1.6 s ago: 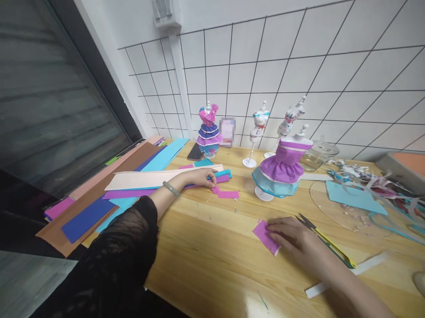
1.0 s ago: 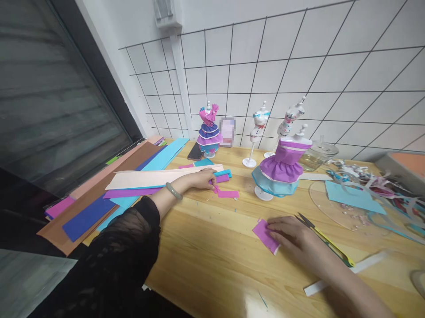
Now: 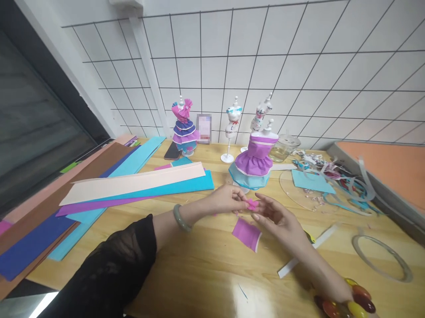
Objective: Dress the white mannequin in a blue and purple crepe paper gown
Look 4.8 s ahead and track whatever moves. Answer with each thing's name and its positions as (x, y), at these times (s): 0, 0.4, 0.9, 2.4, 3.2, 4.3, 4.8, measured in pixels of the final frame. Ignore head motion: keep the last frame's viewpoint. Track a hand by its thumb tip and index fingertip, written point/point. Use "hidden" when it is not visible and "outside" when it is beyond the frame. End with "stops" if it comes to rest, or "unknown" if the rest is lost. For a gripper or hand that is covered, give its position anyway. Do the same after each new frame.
folded pink crepe paper piece: (208, 194) (208, 194) (208, 194) (208, 194) (208, 194) hidden (209, 211)
left hand: (255, 208)/(248, 207) (258, 216)/(253, 204) (252, 213)/(250, 200) (251, 213)/(250, 200) (248, 210)/(248, 197) (248, 200)/(252, 192) (219, 201)/(216, 206)
right hand: (254, 214)/(254, 196) (256, 210)/(253, 200) (254, 211)/(249, 202) (256, 209)/(250, 202) (260, 208)/(256, 201) (267, 213)/(260, 209) (276, 197)/(271, 203)

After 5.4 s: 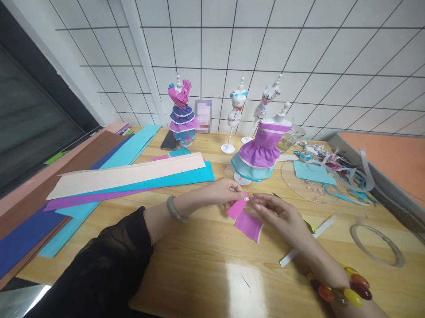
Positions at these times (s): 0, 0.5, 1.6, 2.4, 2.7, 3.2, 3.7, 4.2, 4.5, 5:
folded pink crepe paper piece: (236, 208) (244, 213) (249, 211) (251, 204) (253, 203) (253, 201) (254, 201) (253, 206) (255, 207) (257, 208)
left hand: (249, 198)/(244, 204) (254, 204)/(248, 211) (256, 206)/(254, 209) (256, 204)/(255, 203) (254, 200)/(251, 199) (256, 200)/(253, 206) (257, 201)/(252, 203) (252, 201)/(252, 197) (251, 200)/(253, 203) (251, 202)/(253, 206)
right hand: (255, 206)/(251, 199) (256, 204)/(254, 205) (262, 201)/(257, 194) (258, 204)/(255, 193) (259, 203)/(257, 192) (261, 202)/(259, 189) (255, 205)/(252, 203) (261, 204)/(258, 202) (265, 205)/(261, 205) (265, 207)/(260, 208)

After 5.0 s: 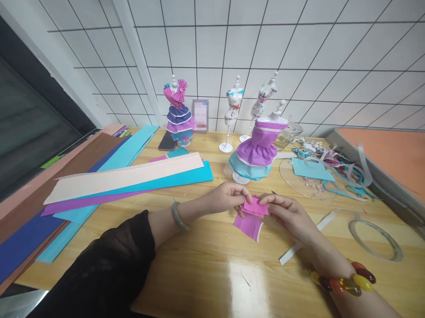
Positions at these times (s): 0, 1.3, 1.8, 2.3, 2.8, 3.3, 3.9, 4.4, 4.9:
folded pink crepe paper piece: (255, 207) (254, 205) (254, 208) (254, 208) (253, 209) (254, 209) (250, 208) (248, 209) (246, 209)
left hand: (249, 201)/(251, 204) (258, 202)/(254, 203) (258, 208)/(252, 211) (260, 207)/(253, 212) (257, 201)/(252, 210) (259, 206)/(253, 212) (255, 193)/(253, 206) (253, 196)/(249, 205) (253, 196)/(247, 205)
right hand: (263, 206)/(259, 206) (256, 202)/(253, 203) (256, 202)/(250, 210) (255, 202)/(250, 208) (256, 202)/(251, 211) (256, 200)/(250, 208) (255, 202)/(257, 212) (252, 205)/(252, 212) (250, 208)/(250, 212)

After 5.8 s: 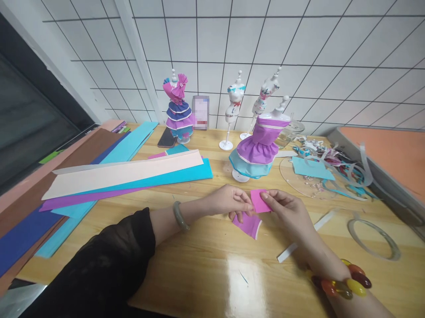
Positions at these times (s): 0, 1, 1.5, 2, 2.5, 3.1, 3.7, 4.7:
folded pink crepe paper piece: (260, 201) (253, 204) (245, 191) (246, 190) (253, 193) (252, 197) (245, 188) (246, 193)
yellow-handled thread snips: (298, 213) (298, 213) (288, 203) (283, 204) (284, 204) (280, 204) (263, 202) (259, 203)
left hand: (257, 210)/(252, 210) (263, 212)/(252, 210) (255, 196)/(247, 202) (255, 194)/(252, 197) (260, 197)/(261, 198) (260, 207)/(260, 201) (256, 192)/(254, 188) (258, 195)/(253, 194)
right hand: (261, 195)/(259, 200) (254, 200)/(253, 203) (280, 201)/(279, 203) (283, 202)/(281, 205) (260, 201)/(259, 201) (257, 205)/(260, 207) (262, 195)/(264, 211) (258, 198)/(252, 203)

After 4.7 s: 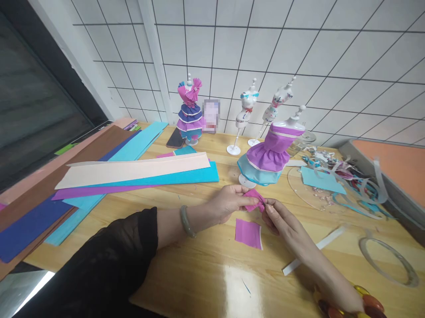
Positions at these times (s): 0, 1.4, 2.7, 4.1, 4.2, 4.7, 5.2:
folded pink crepe paper piece: (254, 200) (251, 201) (253, 204) (253, 212) (259, 210) (250, 196) (249, 195)
yellow-handled thread snips: (268, 210) (263, 206) (263, 208) (281, 211) (290, 208) (277, 202) (297, 200)
left hand: (266, 202)/(260, 201) (265, 204)/(255, 199) (270, 209)/(258, 201) (270, 225)/(264, 205) (270, 224)/(263, 204) (262, 203)/(254, 199) (262, 203)/(256, 198)
right hand: (266, 206)/(258, 210) (263, 206)/(256, 210) (263, 204)/(256, 196) (260, 209)/(263, 192) (267, 205)/(270, 189) (268, 208)/(267, 192) (280, 200)/(286, 186)

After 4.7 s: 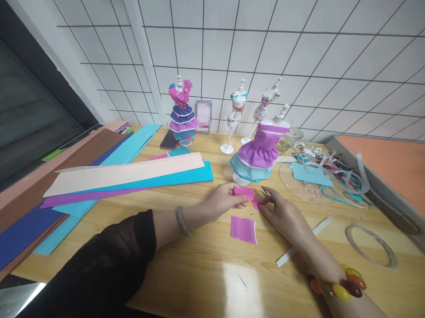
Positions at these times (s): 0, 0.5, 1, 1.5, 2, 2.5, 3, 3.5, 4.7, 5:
folded pink crepe paper piece: (244, 193) (243, 192) (248, 201) (251, 204) (249, 208) (246, 192) (247, 194) (249, 196) stops
yellow-handled thread snips: (269, 197) (288, 195) (279, 202) (277, 202) (276, 204) (265, 207) (260, 208) (257, 207) stops
left hand: (254, 199)/(247, 196) (254, 199)/(249, 194) (262, 211)/(255, 204) (257, 207)/(252, 209) (258, 213)/(252, 214) (254, 194)/(251, 193) (257, 200)/(252, 194) (259, 204)/(252, 193) (257, 203)/(252, 193) (257, 201)/(253, 193)
right hand: (261, 204)/(260, 188) (272, 196)/(277, 182) (255, 203)/(259, 194) (255, 205)/(258, 196) (255, 206)/(255, 196) (263, 200)/(259, 213) (258, 202)/(261, 218) (257, 203)/(261, 220) (255, 204)/(256, 219) (255, 204)/(261, 220)

